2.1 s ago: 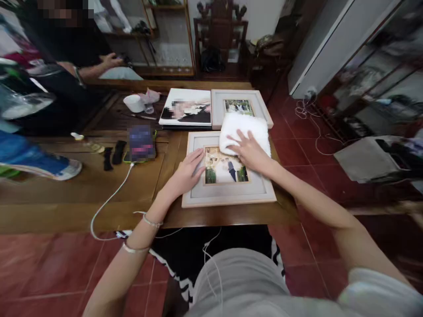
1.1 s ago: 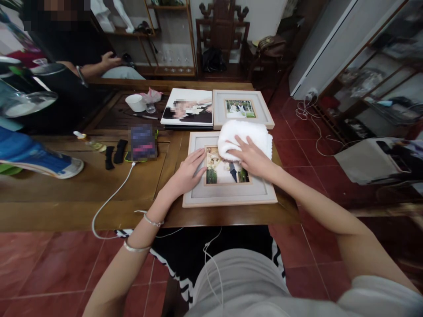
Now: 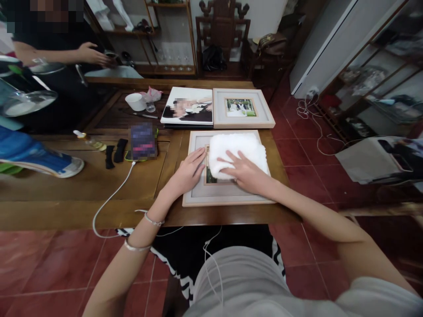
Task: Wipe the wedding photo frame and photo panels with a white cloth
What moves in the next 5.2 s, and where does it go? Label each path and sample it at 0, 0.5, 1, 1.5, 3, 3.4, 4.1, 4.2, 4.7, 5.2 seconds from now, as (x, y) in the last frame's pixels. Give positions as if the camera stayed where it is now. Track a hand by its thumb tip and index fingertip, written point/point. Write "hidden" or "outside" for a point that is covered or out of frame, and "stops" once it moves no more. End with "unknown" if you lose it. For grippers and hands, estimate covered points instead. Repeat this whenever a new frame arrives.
white cloth: (238, 156) (236, 144) (234, 192) (230, 134) (213, 125) (238, 136) (259, 151) (275, 116) (250, 133) (254, 175)
left hand: (206, 165)/(209, 152) (206, 165)/(209, 151) (204, 165)/(209, 151) (204, 162)/(204, 144) (207, 169)/(210, 154) (208, 169)/(209, 151) stops
right hand: (239, 174)/(218, 172) (234, 163)/(215, 161) (246, 212)/(219, 220) (226, 154)/(207, 149) (218, 147)/(203, 147) (248, 151)/(228, 152) (282, 163)/(263, 165) (291, 137)/(275, 133) (252, 150)/(235, 148) (262, 196)/(239, 197)

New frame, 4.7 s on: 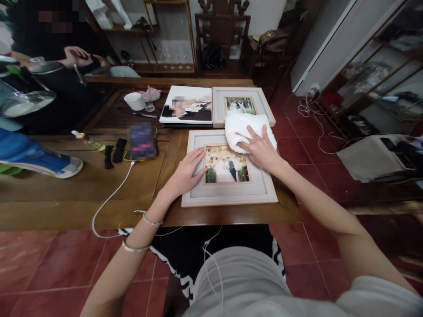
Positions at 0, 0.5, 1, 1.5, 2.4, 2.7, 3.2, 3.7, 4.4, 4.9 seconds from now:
white cloth: (250, 132) (254, 174) (252, 139) (256, 167) (249, 140) (259, 190) (251, 138) (251, 155) (247, 144) (247, 146)
right hand: (252, 150)/(234, 148) (262, 196)/(238, 197) (251, 159)/(234, 153) (260, 189)/(237, 187) (248, 159)/(231, 155) (269, 213)/(241, 213) (249, 157)/(232, 150) (251, 175)/(231, 173) (246, 161)/(228, 158) (244, 165)/(227, 161)

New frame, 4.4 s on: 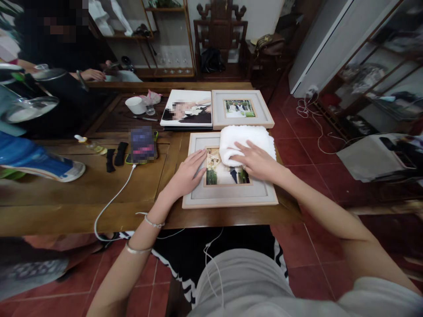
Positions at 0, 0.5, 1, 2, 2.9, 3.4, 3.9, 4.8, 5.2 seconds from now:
white cloth: (247, 145) (246, 147) (244, 178) (254, 177) (249, 143) (239, 149) (221, 166) (267, 166) (267, 193)
wooden frame with golden wedding photo: (228, 166) (228, 166) (227, 166) (226, 166) (228, 165) (227, 165) (226, 164) (215, 171) (164, 141)
left hand: (206, 169)/(210, 153) (205, 167)/(210, 152) (204, 167)/(208, 154) (204, 167)/(208, 153) (205, 167)/(209, 152) (202, 164)/(210, 153) (186, 159)/(193, 149) (183, 170)/(186, 172) (115, 158)/(126, 151)
right hand: (246, 163)/(228, 160) (244, 166)/(227, 163) (255, 199)/(230, 200) (266, 193)/(239, 196) (252, 162)/(230, 158) (243, 169)/(219, 161) (229, 185)/(204, 191) (281, 192)/(261, 191) (282, 219)/(262, 226)

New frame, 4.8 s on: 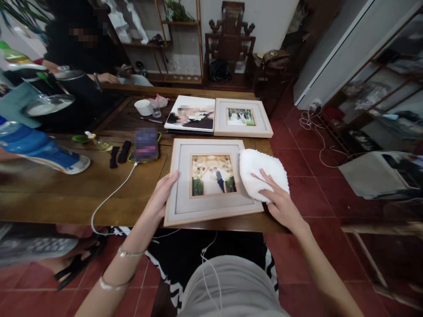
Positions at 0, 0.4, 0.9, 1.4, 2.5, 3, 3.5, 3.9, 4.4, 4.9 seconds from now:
white cloth: (262, 174) (261, 201) (258, 210) (258, 210) (258, 210) (258, 210) (258, 210) (258, 210) (259, 209) (321, 178)
wooden frame with golden wedding photo: (213, 175) (166, 143) (232, 134) (283, 123) (285, 106) (250, 120) (242, 117) stops
wooden frame with green garden wedding photo: (241, 116) (241, 116) (241, 116) (235, 115) hidden (205, 163) (205, 164) (205, 164) (203, 168) (214, 168)
left hand: (182, 172)/(184, 174) (119, 155)/(131, 150) unknown
right hand: (275, 201)/(255, 198) (274, 227)/(253, 232) (270, 147)/(268, 142) (316, 146)/(320, 137) (321, 124)/(320, 119) (272, 127)/(273, 121) (263, 125)/(263, 119) (264, 136)/(266, 122) (252, 239)/(253, 238) (327, 191)/(333, 192)

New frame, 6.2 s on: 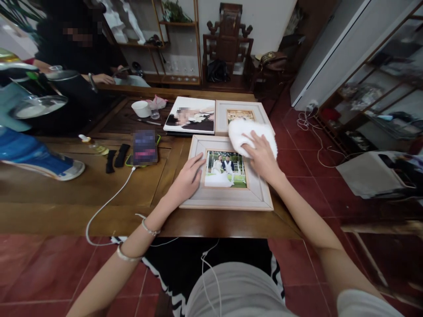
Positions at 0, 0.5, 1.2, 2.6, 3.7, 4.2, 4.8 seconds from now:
white cloth: (252, 138) (249, 144) (251, 181) (253, 143) (251, 137) (249, 193) (226, 137)
right hand: (257, 156)/(240, 149) (249, 158)/(236, 151) (260, 200)/(237, 192) (249, 161)/(237, 148) (247, 152)/(235, 142) (257, 216)/(236, 214) (228, 152)/(213, 145)

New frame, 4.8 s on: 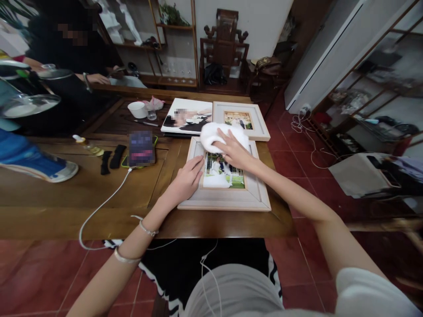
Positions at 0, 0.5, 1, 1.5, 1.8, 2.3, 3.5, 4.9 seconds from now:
white cloth: (223, 138) (242, 143) (265, 170) (243, 189) (239, 188) (260, 164) (265, 179) (260, 148)
right hand: (226, 153)/(211, 147) (240, 154)/(230, 153) (268, 187)/(253, 186) (239, 210)/(225, 208) (237, 209)/(224, 207) (260, 180)/(242, 171) (273, 194)/(256, 192) (262, 166)/(246, 158)

